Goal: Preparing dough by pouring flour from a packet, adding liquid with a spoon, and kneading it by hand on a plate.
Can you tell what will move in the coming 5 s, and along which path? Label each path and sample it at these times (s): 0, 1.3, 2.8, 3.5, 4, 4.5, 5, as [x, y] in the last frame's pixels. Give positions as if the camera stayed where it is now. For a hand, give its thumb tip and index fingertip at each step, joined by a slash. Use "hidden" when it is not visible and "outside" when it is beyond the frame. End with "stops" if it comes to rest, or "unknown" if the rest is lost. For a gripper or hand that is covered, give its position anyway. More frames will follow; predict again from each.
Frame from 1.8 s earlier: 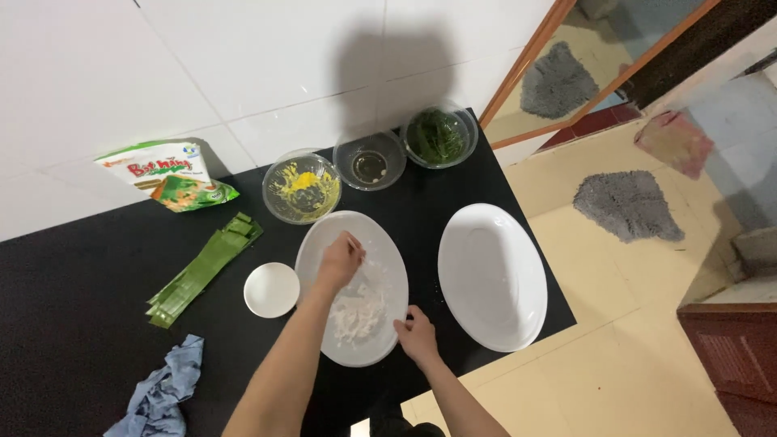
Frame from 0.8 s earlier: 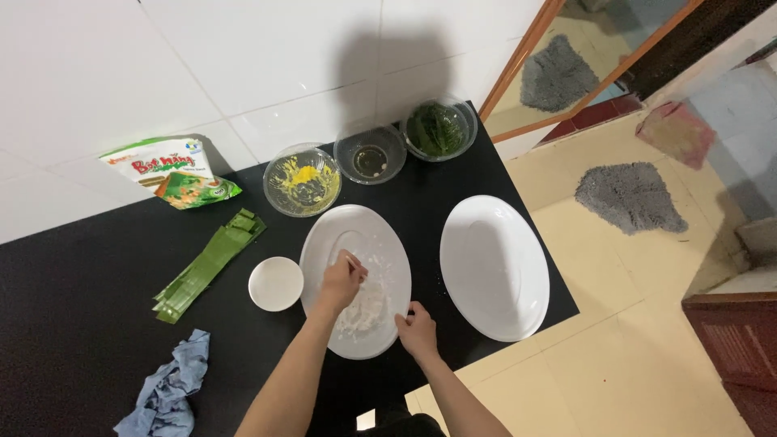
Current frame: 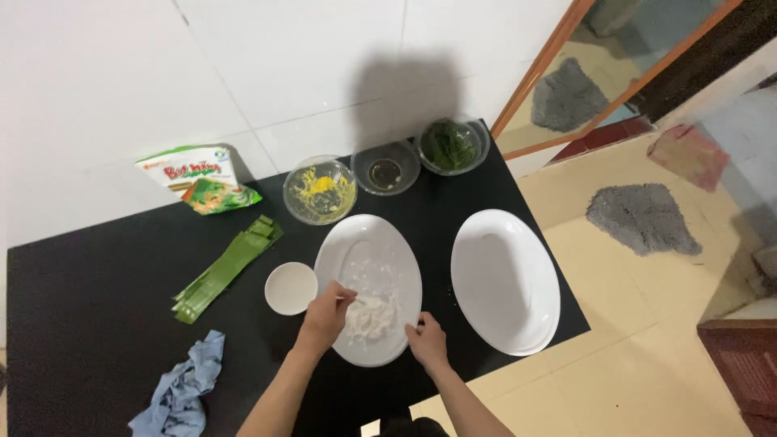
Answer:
white plastic spoon: [356, 300] [277, 314] [331, 319] [350, 304] [362, 306] [338, 283] [347, 313]
left hand: [353, 302]/[349, 302] [264, 314]/[265, 321] [321, 320]/[320, 321] [340, 313]/[343, 308] [362, 303]/[358, 307] [333, 284]/[334, 284] [347, 312]/[345, 313]

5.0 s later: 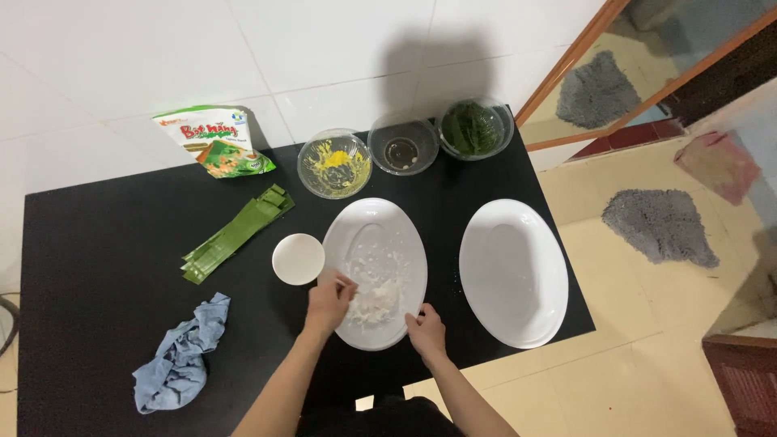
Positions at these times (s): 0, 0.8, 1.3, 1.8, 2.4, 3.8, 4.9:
white oval plate with dough: [373, 274] [373, 274] [373, 272] [372, 273] [382, 295] [385, 301] [379, 297]
white plastic spoon: [352, 289] [350, 234] [339, 236] [342, 259] [366, 315] [363, 309] [358, 293]
left hand: [352, 288]/[350, 289] [345, 231]/[340, 232] [340, 232]/[337, 234] [349, 252]/[346, 254] [341, 327]/[355, 316] [342, 333]/[358, 312] [332, 304]/[346, 295]
right hand: [409, 316]/[409, 315] [409, 314]/[410, 316] [410, 313]/[409, 313] [409, 313]/[409, 313] [430, 324]/[432, 327] [436, 326]/[436, 325] [429, 322]/[431, 319]

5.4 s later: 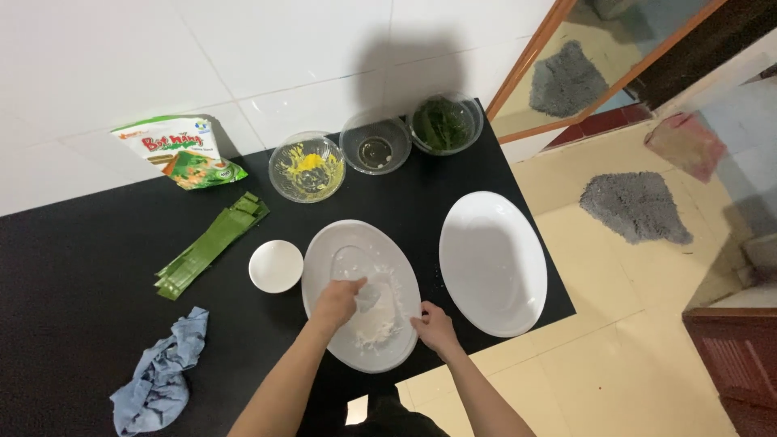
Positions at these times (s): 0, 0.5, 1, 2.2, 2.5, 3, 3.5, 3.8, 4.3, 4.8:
white plastic spoon: [368, 285] [368, 302] [378, 305] [361, 337] [374, 338] [387, 339] [368, 327] [391, 334] [368, 328] [363, 328]
left hand: [347, 294]/[364, 281] [343, 300]/[363, 298] [357, 305]/[375, 303] [341, 354]/[352, 335] [350, 352]/[366, 334] [371, 349]/[373, 346] [347, 335]/[352, 332] [372, 341]/[383, 336] [342, 332]/[355, 330] [331, 336]/[352, 333]

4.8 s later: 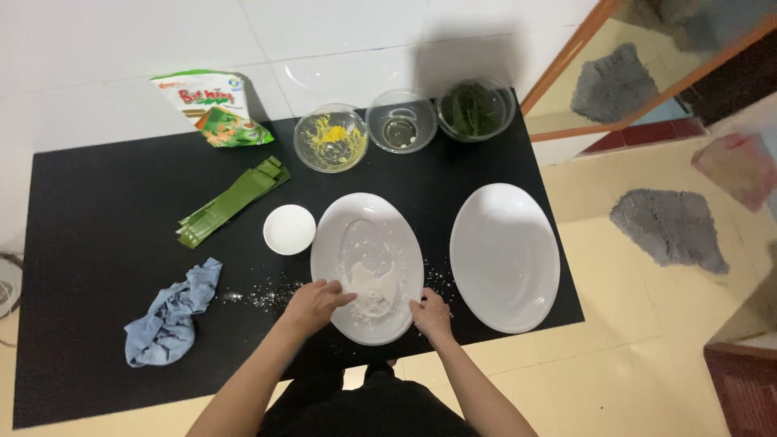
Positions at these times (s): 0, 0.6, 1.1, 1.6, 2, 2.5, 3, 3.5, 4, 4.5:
white oval plate with dough: [367, 268] [383, 255] [378, 230] [382, 222] [381, 218] [385, 213] [378, 213] [371, 237] [366, 261] [375, 258]
white plastic spoon: [362, 299] [349, 246] [349, 246] [349, 246] [349, 246] [349, 246] [349, 246] [349, 246] [338, 279] [351, 269]
blue cloth: [170, 317] [165, 310] [305, 306] [255, 353] [383, 320] [432, 305] [379, 334] [170, 343] [167, 355] [167, 355]
left hand: [329, 301]/[350, 302] [179, 304]/[146, 304] [333, 336]/[328, 309] [274, 383]/[279, 359] [406, 352]/[398, 309] [437, 327]/[448, 293] [383, 364]/[388, 361] [197, 370]/[209, 347] [320, 274]/[321, 274] [334, 269]/[335, 269]
right hand: [412, 301]/[416, 296] [417, 294]/[423, 289] [409, 271]/[411, 275] [419, 259]/[421, 260] [432, 244]/[426, 248] [440, 228]/[431, 232] [430, 228]/[423, 231] [416, 271]/[413, 267] [389, 309]/[392, 308] [414, 274]/[419, 267]

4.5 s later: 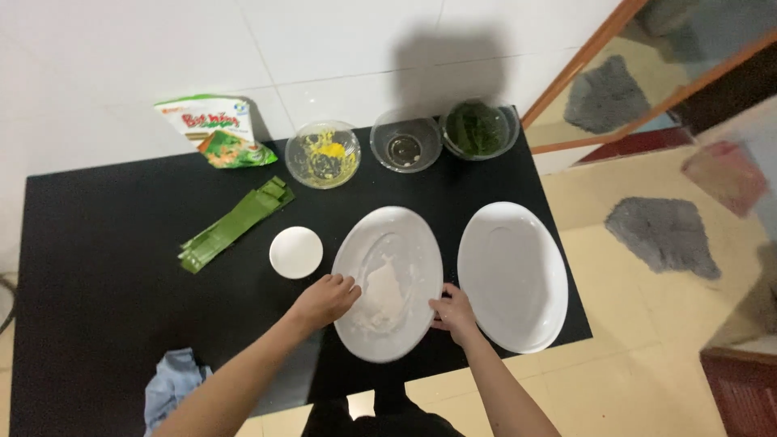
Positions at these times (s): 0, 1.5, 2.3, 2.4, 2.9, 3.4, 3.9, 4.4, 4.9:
white oval plate with dough: [387, 284] [391, 268] [395, 271] [396, 272] [393, 275] [390, 279] [384, 284] [378, 283] [374, 286]
white plastic spoon: [363, 295] [359, 314] [362, 301] [350, 277] [362, 308] [360, 288] [369, 308] [344, 279] [371, 308]
left hand: [346, 296]/[347, 297] [344, 329]/[354, 327] [346, 315]/[350, 317] [333, 297]/[337, 297] [342, 323]/[347, 331] [341, 293]/[345, 300] [348, 326]/[366, 312] [320, 295]/[326, 298] [351, 323]/[359, 316]

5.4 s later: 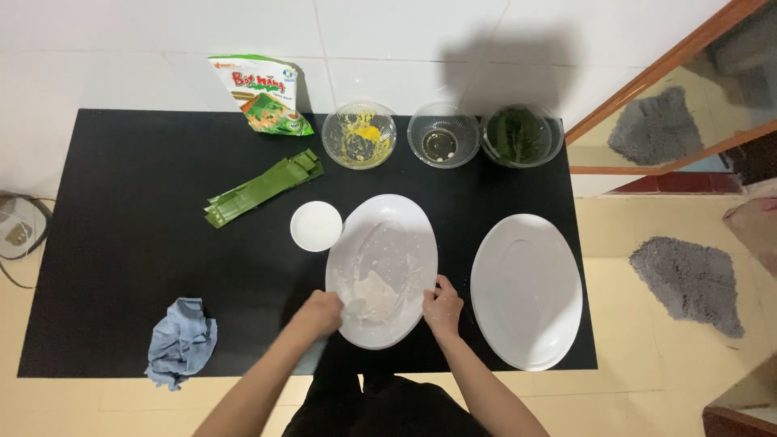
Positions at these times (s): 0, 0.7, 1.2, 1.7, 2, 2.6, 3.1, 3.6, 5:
white oval plate with dough: [381, 271] [380, 272] [379, 272] [381, 273] [382, 273] [385, 272] [371, 269] [344, 267] [344, 267]
white plastic spoon: [350, 303] [372, 304] [351, 298] [370, 301] [359, 287] stops
small white bowl: [316, 226] [316, 226] [316, 226] [316, 226] [316, 226] [316, 226] [312, 224] [274, 234] [160, 251]
green and white flour packet: [261, 95] [261, 95] [261, 95] [261, 95] [261, 95] [261, 95] [261, 95] [261, 95] [218, 120]
left hand: [336, 311]/[335, 317] [356, 317]/[365, 309] [326, 311]/[338, 301] [346, 312]/[361, 305] [335, 289]/[341, 294] [338, 267]/[325, 245] [315, 249]/[303, 193] [273, 261]/[268, 200] [140, 263]/[101, 218]
right hand: [428, 290]/[435, 277] [427, 291]/[432, 277] [426, 291]/[433, 277] [427, 291]/[436, 277] [428, 291]/[436, 278] [433, 287]/[447, 272] [408, 294]/[426, 279] [317, 205]/[325, 201] [232, 124]/[237, 129]

